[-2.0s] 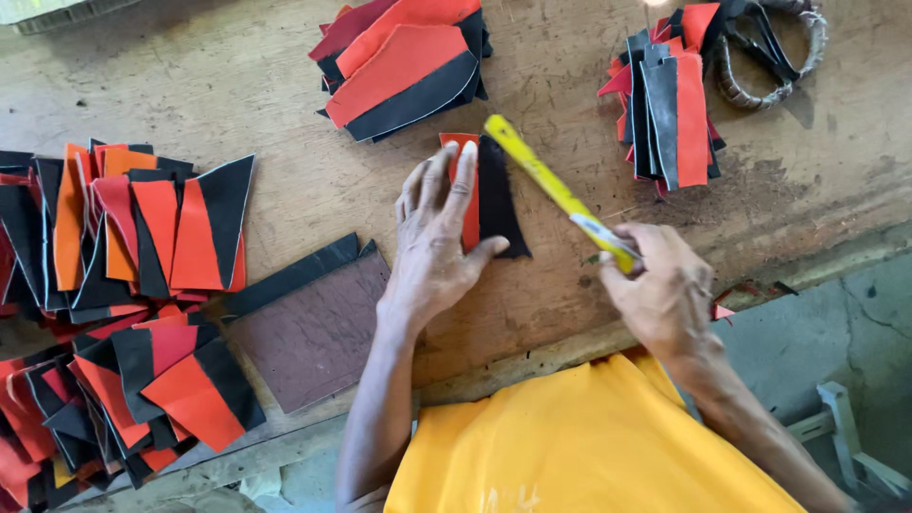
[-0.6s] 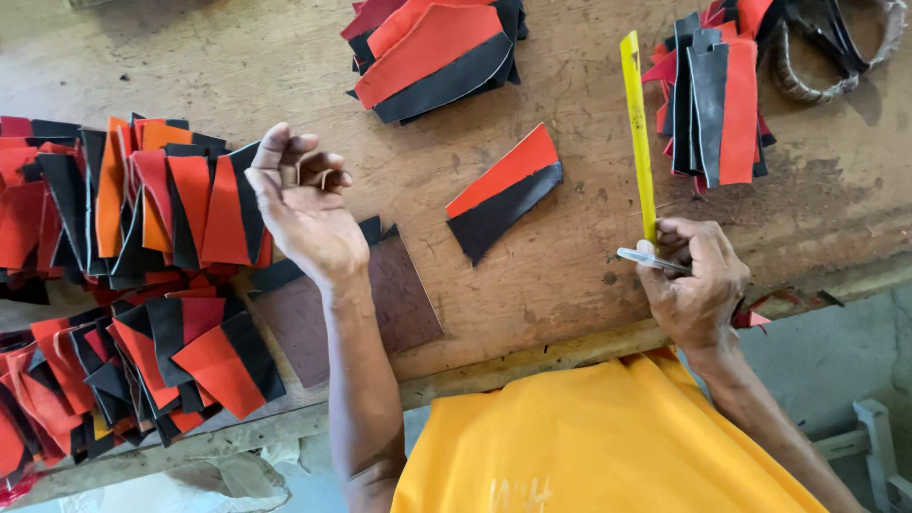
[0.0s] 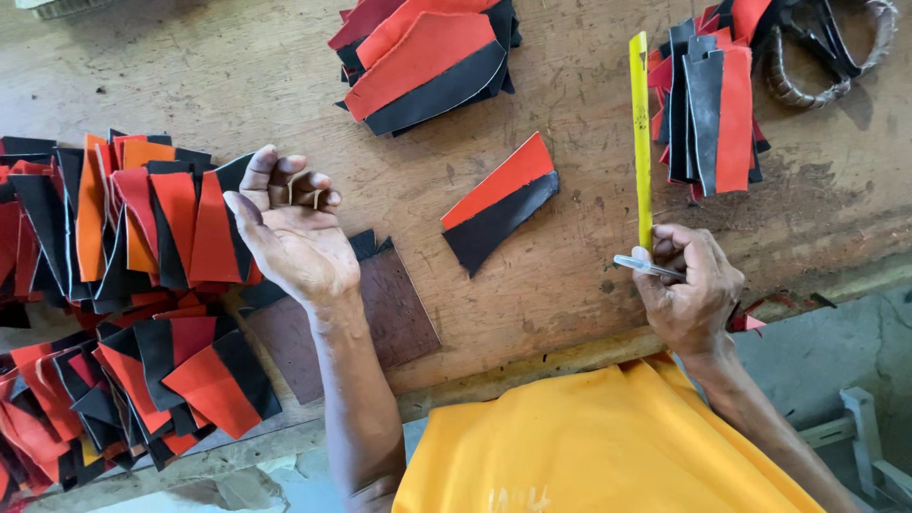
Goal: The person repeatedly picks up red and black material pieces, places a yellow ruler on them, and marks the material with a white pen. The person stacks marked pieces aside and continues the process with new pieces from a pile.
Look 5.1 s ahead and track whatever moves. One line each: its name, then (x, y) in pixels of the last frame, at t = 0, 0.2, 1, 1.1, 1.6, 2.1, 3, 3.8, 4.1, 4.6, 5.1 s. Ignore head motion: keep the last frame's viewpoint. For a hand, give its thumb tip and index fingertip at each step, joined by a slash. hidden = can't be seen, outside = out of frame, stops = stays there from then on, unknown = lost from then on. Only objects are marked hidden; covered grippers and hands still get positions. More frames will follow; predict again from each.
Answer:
yellow ruler: (641, 143) (641, 142) (635, 147) (635, 147) (633, 150) (617, 153) (551, 198) (543, 199) stops
white pen: (648, 268) (650, 267) (651, 268) (651, 269) (649, 268) (636, 277) (578, 291) (574, 279) (573, 281) (575, 284) (573, 295)
left hand: (222, 200)/(268, 157) (227, 199)/(273, 156) (236, 197)/(282, 156) (234, 197)/(281, 156) (235, 197)/(280, 158) (235, 197)/(279, 157) (248, 192)/(290, 159) (254, 188)/(298, 159) (254, 190)/(298, 159) (249, 190)/(293, 158) (427, 194)/(412, 160)
right hand: (633, 249)/(658, 233) (634, 248)/(658, 231) (635, 247)/(658, 230) (634, 248)/(658, 231) (635, 248)/(657, 232) (622, 257)/(646, 232) (579, 284)/(582, 238) (570, 284)/(570, 240) (575, 286)/(571, 242) (575, 286)/(572, 243) (567, 287)/(568, 245)

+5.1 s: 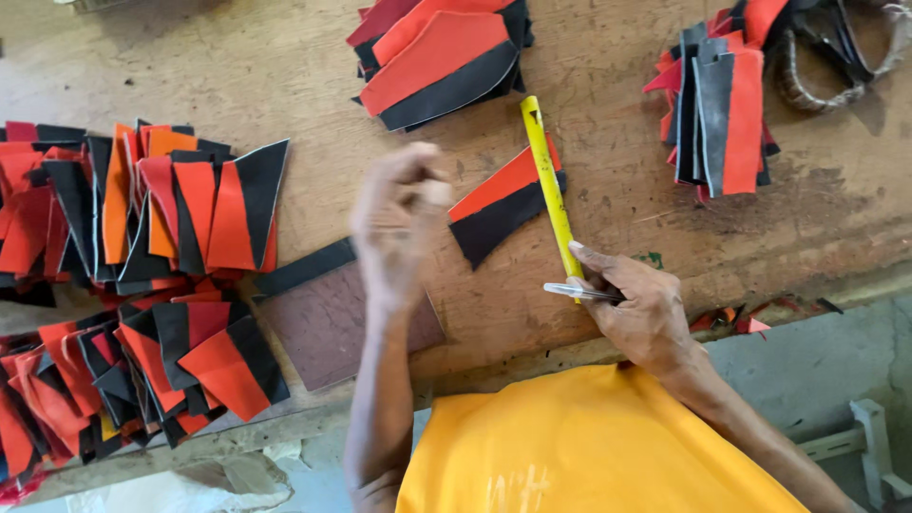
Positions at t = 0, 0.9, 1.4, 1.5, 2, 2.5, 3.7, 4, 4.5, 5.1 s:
white pen: (581, 292) (580, 294) (583, 293) (585, 293) (580, 292) (631, 257) (630, 156) (633, 168) (637, 225) (637, 138)
left hand: (441, 186)/(427, 151) (543, 212)/(543, 153) (544, 216)/(546, 152) (543, 216)/(547, 150) (554, 208)/(543, 151) (555, 207)/(541, 152) (555, 201)/(542, 144) stops
right hand: (576, 284)/(578, 243) (570, 285)/(577, 243) (574, 289)/(581, 243) (575, 288)/(582, 242) (575, 290)/(579, 242) (612, 261)/(596, 241) (576, 149)/(576, 131) (578, 158)/(578, 143) (586, 205)/(587, 188) (578, 162)/(587, 159)

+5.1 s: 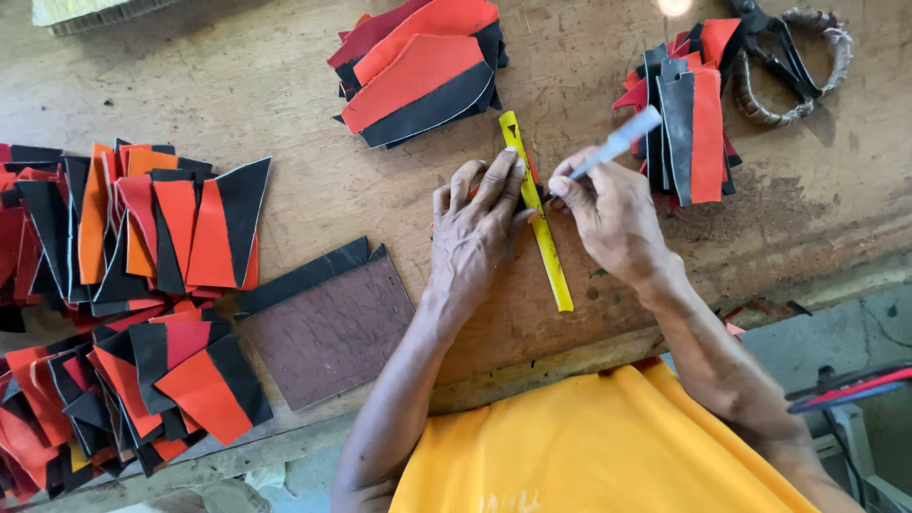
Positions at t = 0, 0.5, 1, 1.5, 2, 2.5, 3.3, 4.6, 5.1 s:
yellow ruler: (537, 212) (537, 210) (547, 202) (562, 195) (554, 208) (567, 226) (579, 257) (576, 249) (585, 247)
white pen: (603, 154) (566, 79) (553, 223) (567, 220) (565, 243) (577, 263) (564, 279) (573, 286) (584, 282)
flared red and black leather piece: (520, 204) (520, 204) (510, 194) (482, 204) (486, 208) (487, 194) (569, 156) (668, 106) (668, 106)
left hand: (532, 214)/(517, 163) (531, 214)/(517, 160) (529, 219)/(494, 165) (494, 201)/(469, 174) (464, 185)/(467, 158) (441, 173)/(464, 155) (583, 167)/(576, 107) (540, 207)/(521, 167) (534, 177)/(510, 134)
right hand: (551, 179)/(560, 175) (531, 120)/(537, 127) (555, 248)/(579, 213) (577, 238)/(588, 208) (573, 255)/(581, 223) (587, 271)/(598, 242) (588, 287)/(600, 262) (599, 293)/(613, 265) (602, 286)/(623, 266)

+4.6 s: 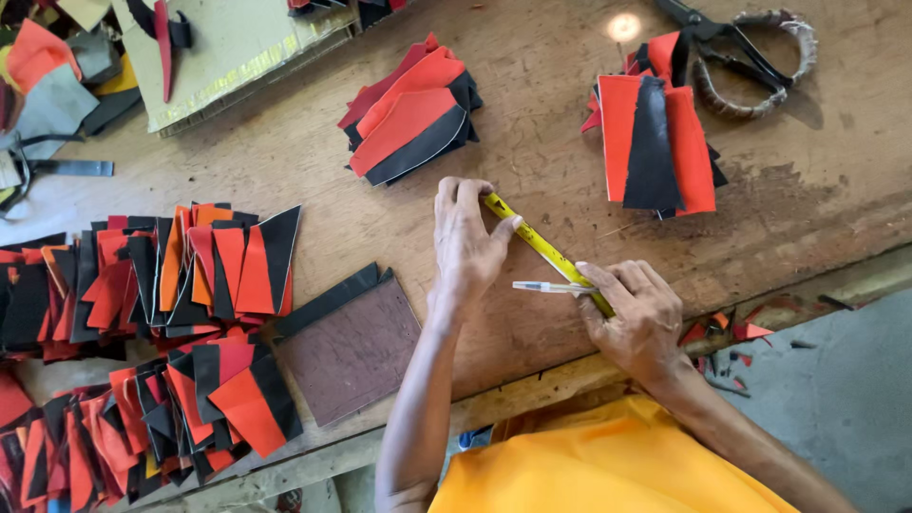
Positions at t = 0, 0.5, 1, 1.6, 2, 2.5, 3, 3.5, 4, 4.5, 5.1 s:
yellow ruler: (550, 254) (554, 249) (553, 240) (549, 235) (548, 238) (578, 209) (583, 189) (586, 184) (586, 186) (590, 181) (585, 194)
white pen: (553, 288) (559, 281) (557, 273) (552, 269) (552, 272) (592, 262) (596, 248) (593, 243) (591, 244) (592, 242) (590, 250)
rounded red and black leather piece: (408, 134) (408, 134) (408, 134) (400, 150) (394, 167) (462, 216) (456, 208) (456, 208) (456, 208) (468, 214) (467, 216)
left hand: (514, 222)/(489, 190) (495, 193)/(466, 161) (428, 88)/(378, 73) (422, 191)/(382, 137) (420, 195)/(365, 162) (455, 203)/(441, 180) (419, 189)/(418, 174) (418, 182)/(419, 163) (435, 190)/(429, 163) (463, 216)/(430, 158) (455, 228)/(434, 219)
right hand: (581, 293)/(584, 263) (579, 284)/(589, 260) (575, 279)/(589, 256) (572, 276)/(586, 253) (570, 276)/(585, 255) (592, 269)/(607, 257) (590, 257)/(609, 253) (587, 250)/(606, 245) stops

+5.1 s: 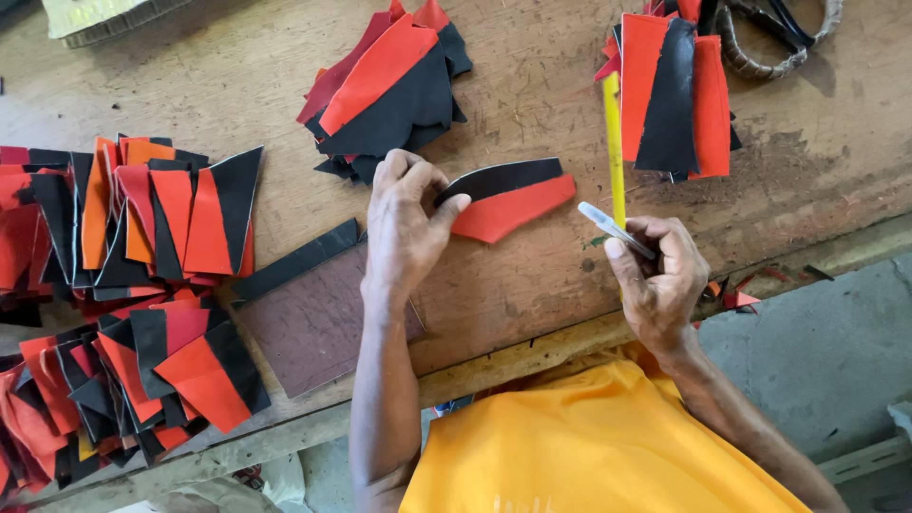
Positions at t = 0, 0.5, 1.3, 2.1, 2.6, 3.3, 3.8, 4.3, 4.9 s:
yellow ruler: (616, 168) (557, 229) (552, 236) stops
white pen: (616, 231) (546, 268) (538, 290) stops
rounded red and black leather piece: (503, 198) (490, 204) (494, 220) (492, 210) (491, 209) (491, 210) (491, 214) (490, 215) (493, 207)
left hand: (466, 200)/(442, 189) (453, 209)/(448, 176) (455, 217)/(453, 188) (455, 217)/(453, 185) (453, 216)/(452, 184) (454, 216)/(453, 186) (454, 219)/(452, 188) (454, 220)/(452, 189) (383, 151)/(402, 174)
right hand: (613, 236)/(626, 228) (556, 276)/(576, 242) (548, 279)/(556, 238) (549, 276)/(554, 238) stops

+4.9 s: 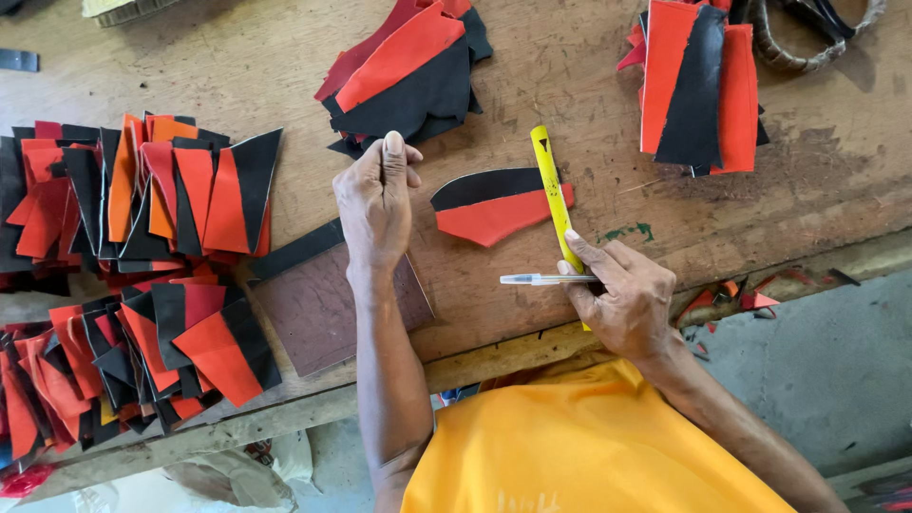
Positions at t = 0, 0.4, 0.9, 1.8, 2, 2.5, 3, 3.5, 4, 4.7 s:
yellow ruler: (561, 225) (561, 225) (563, 227) (562, 230) (561, 230) (561, 230) (561, 230) (559, 233) (616, 189) (611, 187)
white pen: (547, 279) (546, 279) (547, 279) (655, 199) (641, 188) (635, 189) (633, 233) (576, 251) (638, 203) (633, 211)
rounded red and black leather piece: (497, 204) (497, 204) (497, 204) (497, 204) (497, 204) (497, 204) (497, 204) (497, 204) (525, 245) (540, 239)
left hand: (397, 134)/(415, 157) (411, 138)/(428, 151) (542, 210)/(536, 167) (560, 225)/(545, 168) (560, 222)/(543, 167) (561, 222)/(543, 167) (558, 220)/(543, 168) (561, 227)/(543, 169) (542, 221)/(527, 185) (542, 213)/(532, 174)
right hand: (565, 264)/(571, 227) (566, 263)/(571, 228) (568, 264)/(572, 231) (595, 189)/(591, 176) (585, 179)/(582, 170) (577, 179)/(576, 171) (574, 207)/(576, 193) (573, 272)/(587, 255) (634, 242)/(658, 217) (633, 238)/(646, 216)

